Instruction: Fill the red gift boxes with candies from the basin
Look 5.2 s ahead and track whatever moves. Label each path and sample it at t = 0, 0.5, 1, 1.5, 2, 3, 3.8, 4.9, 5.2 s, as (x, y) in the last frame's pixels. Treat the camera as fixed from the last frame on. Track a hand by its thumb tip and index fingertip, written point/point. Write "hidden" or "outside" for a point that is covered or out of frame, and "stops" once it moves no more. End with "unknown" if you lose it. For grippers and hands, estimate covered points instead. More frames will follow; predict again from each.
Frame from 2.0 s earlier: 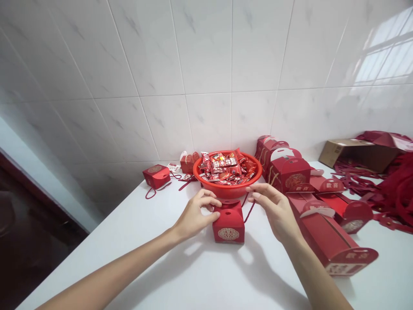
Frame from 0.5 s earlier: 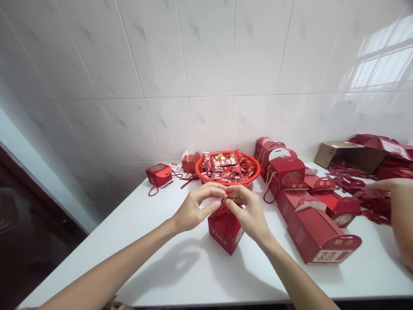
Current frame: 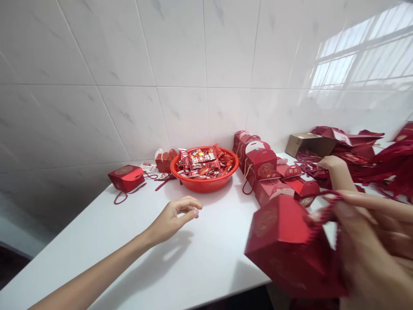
red gift box with cord handles: (275, 240) (358, 249) (344, 235) (324, 214) (303, 196) stops
red gift box with round gold emblem: (127, 178) (127, 178) (127, 178) (127, 178) (127, 178) hidden (183, 219) (202, 222) (204, 216)
left hand: (200, 211)/(202, 212) (204, 221)/(205, 226) (206, 227)/(206, 233) (206, 228)/(206, 234) (202, 228)/(205, 233) unknown

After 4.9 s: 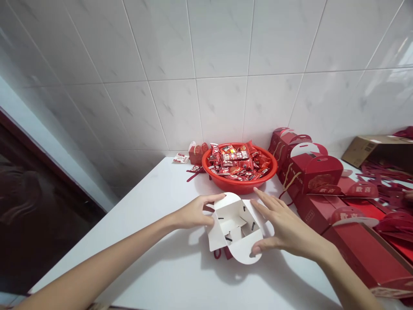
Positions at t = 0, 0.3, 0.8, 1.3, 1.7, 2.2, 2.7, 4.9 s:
red gift box with round gold emblem: (234, 227) (236, 220) (237, 217) (237, 218) (232, 215) (245, 208) (251, 227) (259, 254)
left hand: (217, 224)/(233, 195) (222, 214)/(233, 196) (218, 210)/(228, 194) (217, 208)/(229, 195) (219, 210)/(233, 196) (214, 192)/(221, 177) (238, 258)/(238, 185) (247, 306)/(245, 204)
right hand: (250, 252)/(246, 204) (242, 233)/(240, 198) (244, 231)/(244, 191) (244, 233)/(240, 203) (242, 232)/(238, 225) (257, 213)/(249, 209) unknown

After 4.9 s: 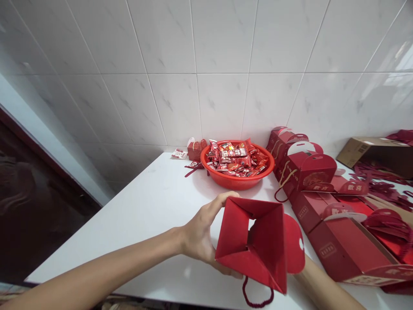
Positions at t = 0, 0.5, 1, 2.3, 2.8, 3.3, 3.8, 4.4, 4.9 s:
red gift box with round gold emblem: (255, 241) (259, 250) (250, 217) (248, 220) (250, 200) (226, 211) stops
left hand: (242, 290)/(243, 197) (238, 307)/(247, 205) (244, 251)/(235, 186) (237, 240)/(239, 187) (231, 225)/(227, 176) (225, 200)/(231, 194) (224, 174)/(229, 170) (234, 162)/(233, 164) (248, 153)/(248, 153)

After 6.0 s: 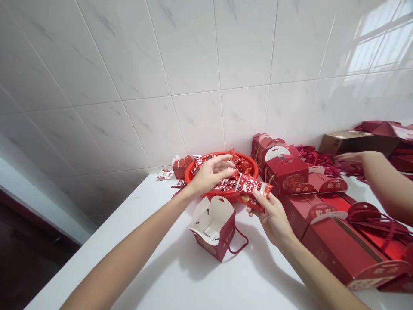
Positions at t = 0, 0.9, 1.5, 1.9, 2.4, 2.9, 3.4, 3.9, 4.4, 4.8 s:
red gift box with round gold emblem: (214, 230) (214, 230) (214, 230) (214, 230) (214, 230) (214, 234) (210, 236) (212, 235) (215, 237) (213, 251)
bunch of red candy packets: (254, 191) (258, 190) (256, 191) (257, 191) (254, 195) (238, 189) (206, 230) (208, 232) hidden hidden
small red and white wrapped candy: hidden hidden hidden (202, 166) (216, 220) (216, 237) hidden hidden hidden hidden
left hand: (234, 172)/(234, 160) (217, 180)/(213, 183) (207, 188)/(209, 186) (207, 170)/(201, 174) (212, 193)/(217, 185) (204, 237)/(207, 209) (201, 244)/(202, 201) (202, 242)/(201, 195) (209, 251)/(215, 230) (213, 238)/(214, 215)
right hand: (254, 190)/(251, 190) (256, 189)/(255, 189) (254, 190)/(252, 190) (254, 190)/(254, 190) (247, 196)/(251, 197) (230, 190)/(232, 181) (209, 213)/(206, 199) (226, 221)/(224, 202) (224, 220)/(225, 202) (221, 229)/(214, 231)

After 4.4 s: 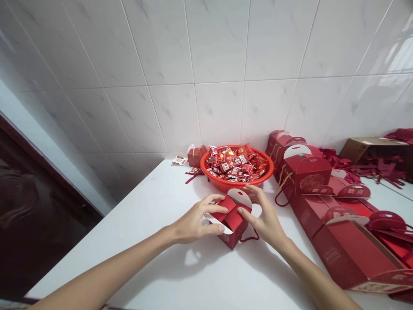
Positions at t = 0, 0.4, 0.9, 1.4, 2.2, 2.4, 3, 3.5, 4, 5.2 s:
red gift box with round gold emblem: (229, 220) (227, 232) (228, 230) (228, 228) (226, 231) (233, 233) (245, 282) (319, 207) (337, 190) (333, 192)
left hand: (226, 230)/(231, 214) (229, 220)/(229, 201) (229, 217)/(225, 211) (230, 215)/(223, 210) (209, 221)/(218, 197) (217, 206)/(223, 185) (287, 299)/(274, 196) (268, 220)/(274, 192) (290, 187)/(287, 175) (296, 178)/(299, 172)
right hand: (239, 206)/(242, 191) (238, 213)/(230, 214) (243, 200)/(243, 213) (233, 217)/(233, 205) (253, 202)/(252, 192) (250, 207)/(252, 198) (235, 236)/(242, 208) (366, 148)/(357, 146) (354, 147)/(339, 145) (341, 165)/(347, 160)

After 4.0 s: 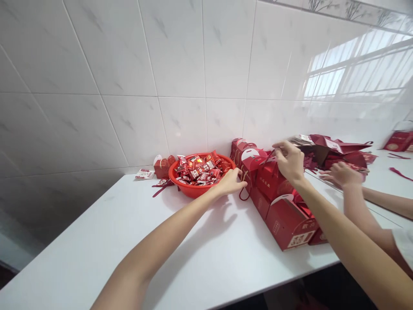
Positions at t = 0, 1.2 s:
left hand: (246, 183)/(244, 175) (251, 176)/(253, 171)
right hand: (276, 149)/(270, 148) (271, 161)/(276, 158)

